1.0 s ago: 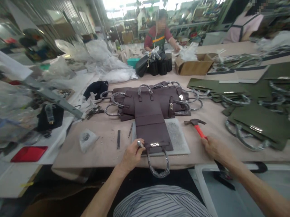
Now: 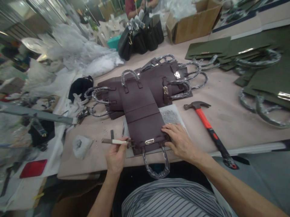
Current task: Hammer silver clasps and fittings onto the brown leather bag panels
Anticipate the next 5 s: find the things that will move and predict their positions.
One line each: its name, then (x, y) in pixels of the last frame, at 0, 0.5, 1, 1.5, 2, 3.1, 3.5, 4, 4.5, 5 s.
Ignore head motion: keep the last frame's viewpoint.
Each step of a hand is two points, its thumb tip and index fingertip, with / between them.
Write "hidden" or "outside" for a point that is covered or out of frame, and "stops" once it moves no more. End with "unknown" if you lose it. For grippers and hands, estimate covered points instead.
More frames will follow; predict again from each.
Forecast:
two-pronged metal punch: (117, 142) (151, 140) (151, 137) (149, 136) (149, 137) (148, 138) (150, 136) (151, 134) (154, 133) (158, 134)
left hand: (126, 142)/(125, 140) (158, 141)/(157, 138) (159, 140)/(158, 137) (157, 138)/(156, 136) (156, 138)/(156, 137) (156, 139)/(155, 138) (157, 138)/(156, 136) (157, 137)/(157, 136) (159, 136)/(160, 136) (160, 137)/(161, 134)
right hand: (167, 141)/(161, 131) (172, 143)/(168, 138) (172, 143)/(170, 141) (173, 141)/(169, 139) (173, 135)/(169, 136) (162, 132)/(164, 128) (169, 125)/(168, 126) (171, 127)/(170, 127) (170, 127)/(169, 127) (209, 133)/(211, 129)

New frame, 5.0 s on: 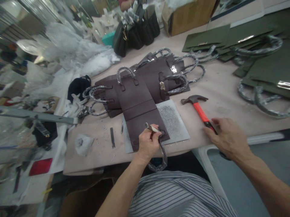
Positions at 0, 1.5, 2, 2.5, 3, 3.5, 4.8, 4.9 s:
red and black claw hammer: (207, 122) (214, 148) (209, 116) stops
two-pronged metal punch: (154, 129) (160, 129) (163, 130) (131, 121) (100, 136) (100, 141) stops
left hand: (157, 132)/(158, 130) (161, 135)/(163, 133) (162, 134)/(163, 134) (132, 121)/(135, 122) (104, 138)/(104, 139) (142, 141)/(144, 141) (113, 139)/(110, 142) (112, 136)/(109, 139)
right hand: (206, 126)/(209, 122) (224, 165)/(233, 166) (202, 118)/(203, 117) (165, 138)/(160, 129) (160, 134)/(158, 136) (163, 135)/(160, 138) (157, 135)/(157, 137) (158, 135)/(157, 137)

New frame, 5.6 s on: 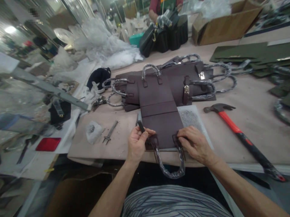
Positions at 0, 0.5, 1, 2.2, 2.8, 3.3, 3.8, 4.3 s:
flat dark metal punch: (142, 128) (138, 133) (148, 137) (152, 139) (154, 141) (155, 142) (153, 136) (153, 141)
left hand: (148, 131)/(145, 129) (144, 137)/(143, 137) (153, 138)/(153, 136) (156, 139)/(156, 137) (158, 141)/(158, 139) (159, 141)/(158, 142) (158, 136)/(155, 131) (158, 141)/(157, 139)

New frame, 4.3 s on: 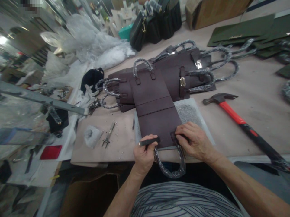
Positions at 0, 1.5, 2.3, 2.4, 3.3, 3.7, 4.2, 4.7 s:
red and black claw hammer: (241, 122) (241, 122) (242, 122) (241, 122) (237, 134) (260, 125) (225, 153) (239, 163)
flat dark metal punch: (149, 142) (155, 141) (154, 136) (155, 136) (156, 138) (157, 136) (158, 137) (160, 136)
left hand: (155, 141)/(154, 138) (158, 141)/(160, 140) (159, 138)/(160, 137) (159, 138)/(160, 137) (160, 139)/(161, 138) stops
right hand: (178, 134)/(176, 137) (178, 135)/(177, 137) (238, 127)/(241, 122) (237, 126)/(241, 121) (228, 125)/(229, 131) (247, 119)/(236, 130) (216, 177)/(228, 177) (237, 183)/(242, 183)

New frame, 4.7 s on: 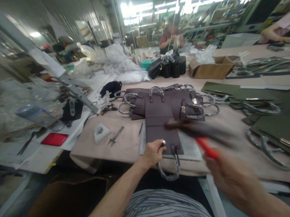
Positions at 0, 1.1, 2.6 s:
flat dark metal punch: (163, 144) (160, 150) (162, 145)
right hand: (210, 159)/(214, 167) (168, 152)/(167, 138) (168, 152)/(168, 138)

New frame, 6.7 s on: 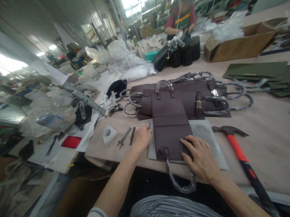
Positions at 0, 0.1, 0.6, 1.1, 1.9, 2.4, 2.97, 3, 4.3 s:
red and black claw hammer: (242, 159) (242, 159) (242, 159) (242, 159) (242, 159) (242, 159) (242, 159) (242, 159) (247, 164)
thin round metal punch: (150, 126) (150, 126) (149, 127) (149, 124) (153, 128) (173, 139) (178, 143) (178, 144) (178, 151)
left hand: (149, 129)/(149, 131) (150, 128)/(150, 130) (147, 131)/(148, 130) (148, 130)/(147, 131) (153, 135)/(150, 134) (170, 143)/(172, 144) (171, 144)/(173, 145) (171, 144)/(173, 145) (174, 150)/(178, 151)
right hand: (184, 151)/(181, 140) (184, 151)/(181, 141) (183, 153)/(181, 141) (183, 153)/(180, 141) (183, 154)/(180, 140) (183, 154)/(180, 141) (184, 154)/(181, 141) (184, 154)/(181, 141) (247, 160)/(252, 161)

